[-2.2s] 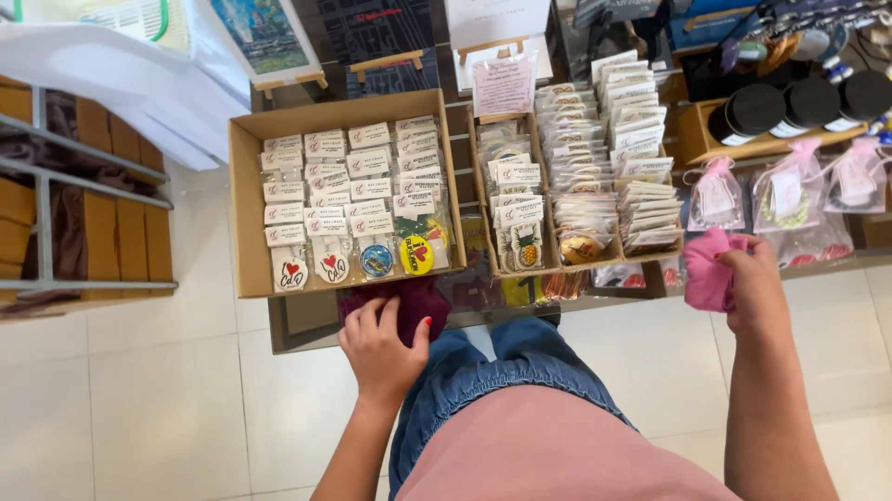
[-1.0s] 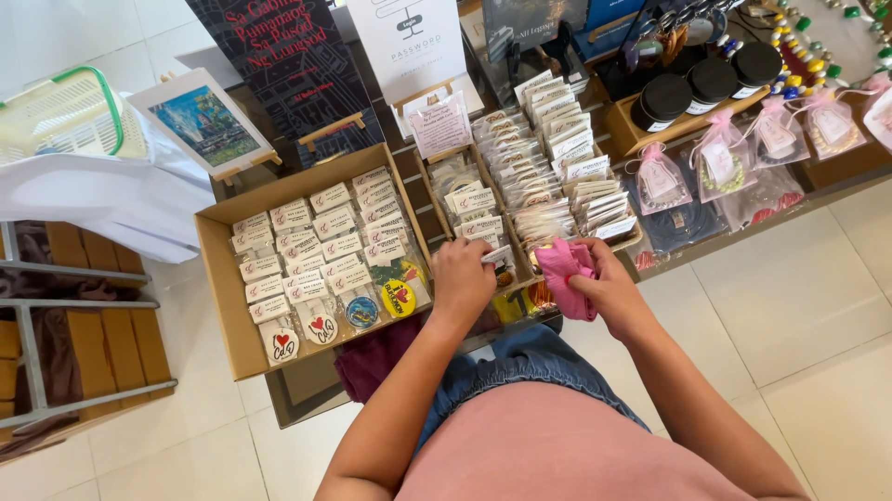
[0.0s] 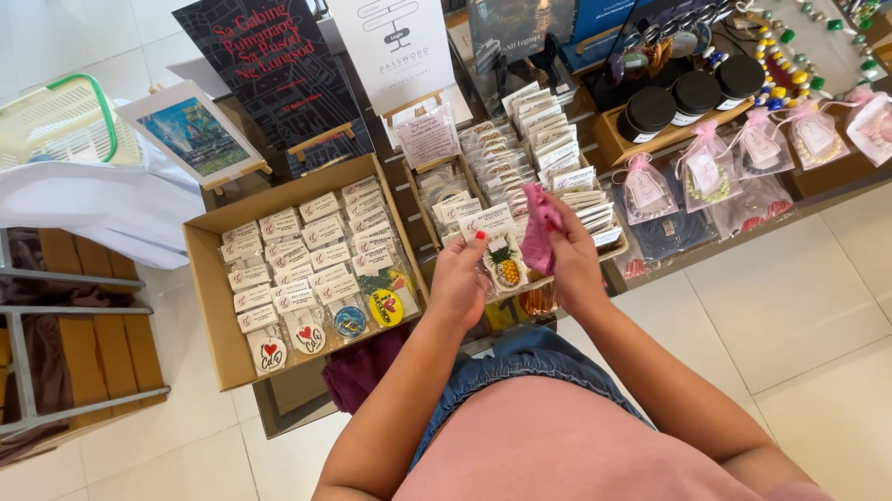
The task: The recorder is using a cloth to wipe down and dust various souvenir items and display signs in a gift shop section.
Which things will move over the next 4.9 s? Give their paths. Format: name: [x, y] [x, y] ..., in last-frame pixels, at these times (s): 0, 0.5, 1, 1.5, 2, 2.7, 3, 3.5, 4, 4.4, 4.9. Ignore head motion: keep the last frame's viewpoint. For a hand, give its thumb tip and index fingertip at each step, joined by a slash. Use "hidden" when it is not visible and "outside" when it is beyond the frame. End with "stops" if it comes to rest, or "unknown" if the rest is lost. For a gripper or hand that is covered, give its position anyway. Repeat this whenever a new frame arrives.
pink cloth: [538, 230] [522, 274] [552, 252] [574, 258] [588, 261] [593, 259] [588, 263] [593, 264] [521, 252] [587, 225] [567, 253]
packaged pineapple keychain: [498, 249] [502, 247] [488, 246] [479, 270] [481, 269] [475, 271] stops
packaged yellow oval souvenir: [536, 262] [536, 262] [536, 262] [536, 262] [536, 262] [536, 262] [540, 264] [549, 262] [552, 237] [532, 242] [558, 256]
left hand: [480, 234]/[491, 225] [495, 230]/[497, 226] [475, 240]/[476, 228] [470, 259]/[461, 244] [457, 264]/[454, 245] [520, 267]/[515, 248] [528, 270]/[513, 255] [537, 272]/[534, 260] [526, 256]/[530, 245] [507, 250]/[507, 243] [536, 260]/[537, 251]
right hand: [546, 230]/[539, 196] [507, 276]/[508, 233] [536, 264]/[546, 239] [562, 262]/[567, 242] [576, 266]/[583, 247] [586, 266]/[596, 236] [582, 270]/[595, 236] [590, 270]/[602, 240] [552, 283]/[534, 250] [592, 234]/[590, 201] [559, 266]/[557, 238]

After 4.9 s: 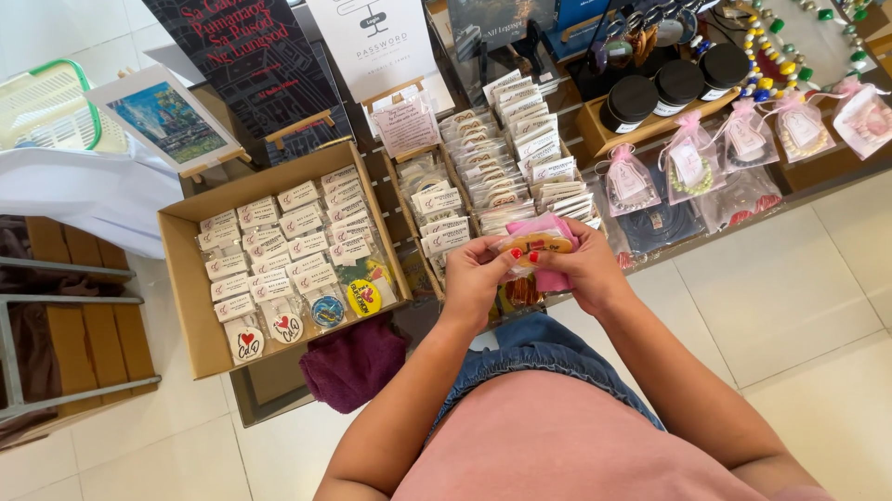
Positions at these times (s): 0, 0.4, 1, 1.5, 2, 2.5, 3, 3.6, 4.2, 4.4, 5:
pink cloth: [546, 245] [576, 240] [594, 250] [596, 254] [612, 249] [623, 251] [645, 240] [585, 178] [608, 222] [612, 226] [621, 225]
packaged yellow oval souvenir: [537, 248] [518, 243] [529, 247] stops
packaged souvenir on white card: hidden hidden hidden hidden hidden hidden [587, 217] [564, 215] [580, 213] [582, 214] [584, 222]
left hand: [514, 251]/[516, 242] [501, 245]/[499, 235] [514, 251]/[517, 239] [520, 251]/[506, 230] [515, 248]/[515, 236] [563, 244]/[568, 227] [572, 219]/[570, 212] [553, 202]/[554, 190] [560, 199]/[561, 191] [571, 211]/[575, 192] [576, 226]/[582, 209]
right hand: [538, 257]/[536, 230] [570, 241]/[570, 221] [592, 247]/[593, 227] [594, 253]/[595, 234] [610, 246]/[611, 229] [625, 247]/[627, 229] [649, 239]/[652, 220] [592, 218]/[598, 173] [591, 225]/[592, 192] [593, 225]/[594, 199] [604, 231]/[614, 214]

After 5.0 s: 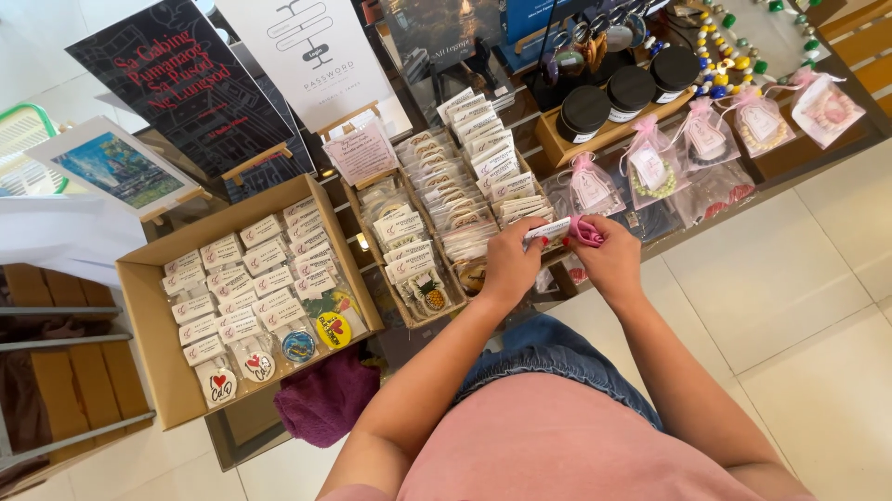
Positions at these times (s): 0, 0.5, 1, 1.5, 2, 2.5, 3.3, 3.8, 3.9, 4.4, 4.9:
pink cloth: [585, 232] [583, 232] [584, 234] [575, 194] [531, 181] [534, 178] [524, 166] [529, 156] [538, 148] [472, 190] [393, 140]
left hand: [539, 237]/[544, 220] [542, 253]/[551, 237] [540, 260]/[545, 230] [519, 235]/[527, 210] [494, 213]/[490, 180] [497, 205]/[495, 169] [492, 187]/[481, 154] [487, 187]/[480, 150] [487, 188]/[480, 155] [471, 214]/[465, 197] [340, 177]/[327, 152]
right hand: [569, 240]/[577, 221] [575, 242]/[581, 224] [578, 243]/[584, 223] [570, 205]/[575, 189] [547, 194]/[530, 170] [546, 191]/[534, 166] [528, 169]/[517, 142] [537, 160]/[524, 130] [545, 152]/[534, 126] [487, 193]/[459, 161] [391, 151]/[398, 138]

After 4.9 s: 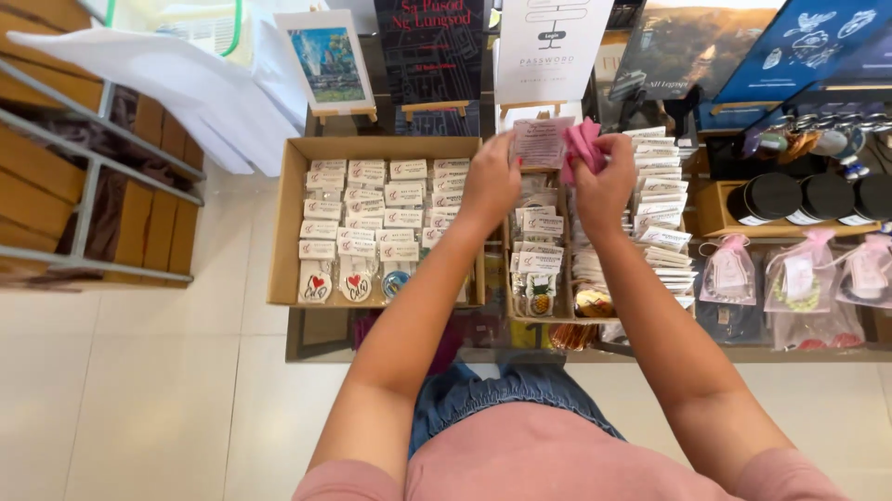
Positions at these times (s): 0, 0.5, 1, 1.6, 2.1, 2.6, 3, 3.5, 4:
pink cloth: [583, 147] [551, 143] [550, 143] [605, 173] [573, 242] [477, 267] [431, 277] [457, 257] [468, 254]
left hand: [516, 158]/[514, 131] [520, 128]/[552, 107] [521, 129]/[553, 109] [518, 131]/[552, 106] [502, 136]/[525, 108] [398, 233]/[403, 212] [375, 268]/[382, 252] [413, 251]/[425, 213] [431, 253]/[436, 230]
right hand: [575, 156]/[589, 148] [541, 165]/[548, 142] [543, 162]/[545, 143] [594, 187]/[602, 167] [568, 263]/[574, 235] [480, 289]/[474, 265] [441, 302]/[426, 283] [455, 272]/[458, 252] [467, 270]/[475, 248]

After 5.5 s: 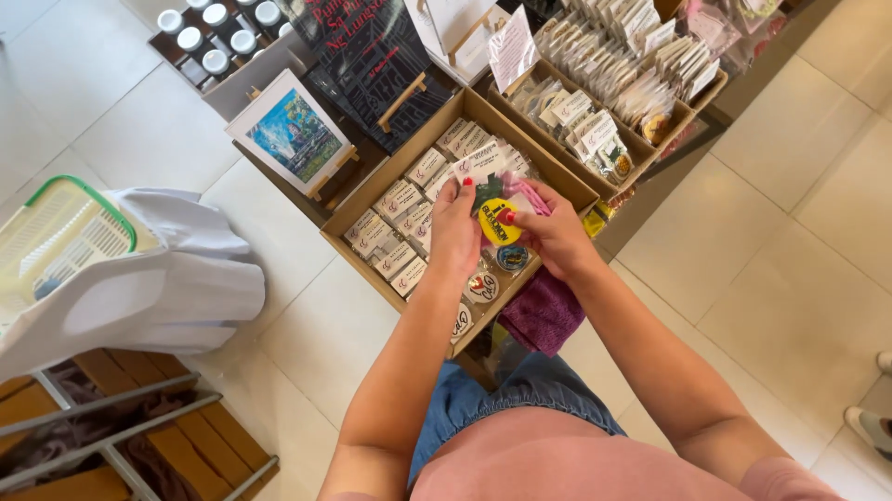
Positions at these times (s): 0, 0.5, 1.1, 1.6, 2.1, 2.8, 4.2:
pink cloth: [527, 196] [488, 195] [494, 235] [581, 191] [580, 205] [562, 214] [517, 208]
packaged round yellow keychain: [492, 202] [467, 181] [467, 187] [524, 199] [533, 203] [517, 206] [517, 206]
left hand: [469, 183]/[478, 179] [440, 178]/[504, 180] [437, 164]/[460, 146] [526, 197]/[522, 184] [522, 207]/[525, 197] [480, 239]/[481, 227] [452, 199]/[466, 182]
right hand: [514, 217]/[510, 185] [472, 234]/[469, 190] [499, 242]/[495, 209] [589, 194]/[590, 168] [587, 209]/[586, 180] [566, 218]/[565, 192] [531, 201]/[514, 180]

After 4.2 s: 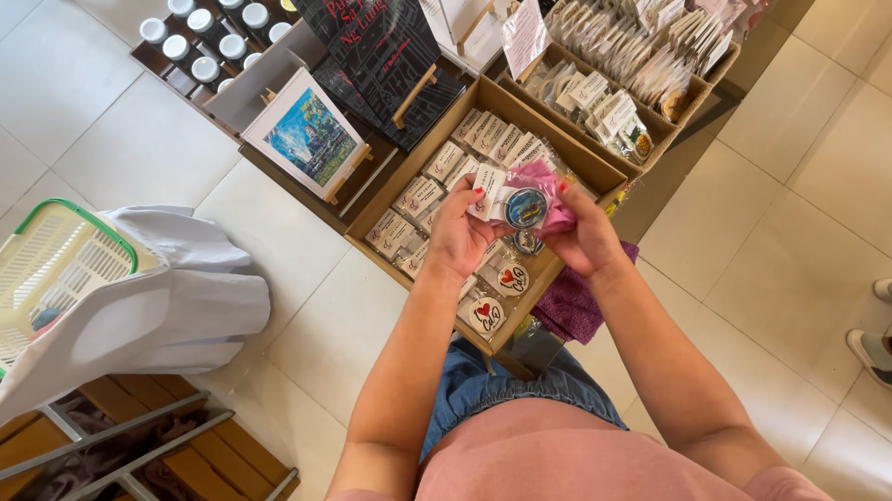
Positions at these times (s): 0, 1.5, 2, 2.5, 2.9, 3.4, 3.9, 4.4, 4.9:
pink cloth: [544, 195] [599, 196] [582, 210] [579, 213] [506, 222] [541, 210] [543, 234] [583, 219] [577, 221]
packaged round blue keychain: [513, 203] [538, 235] [529, 234] stops
packaged white heart-logo keychain: [506, 271] [506, 271] [506, 271] [509, 269] [484, 230] [495, 230] [495, 234] [510, 263] [509, 264]
left hand: [476, 190]/[489, 172] [520, 220]/[521, 216] [480, 264]/[479, 256] [488, 262]/[484, 247] [475, 228]/[479, 218] [459, 220]/[473, 204] [467, 224]/[475, 213] [496, 254]/[493, 240] [482, 255]/[477, 232]
right hand: [559, 186]/[537, 166] [595, 194]/[601, 176] [575, 214]/[580, 194] [567, 219]/[570, 200] [518, 259]/[508, 213] [552, 210]/[541, 186] [538, 231]/[534, 208] [587, 218]/[586, 203] [578, 224]/[580, 204]

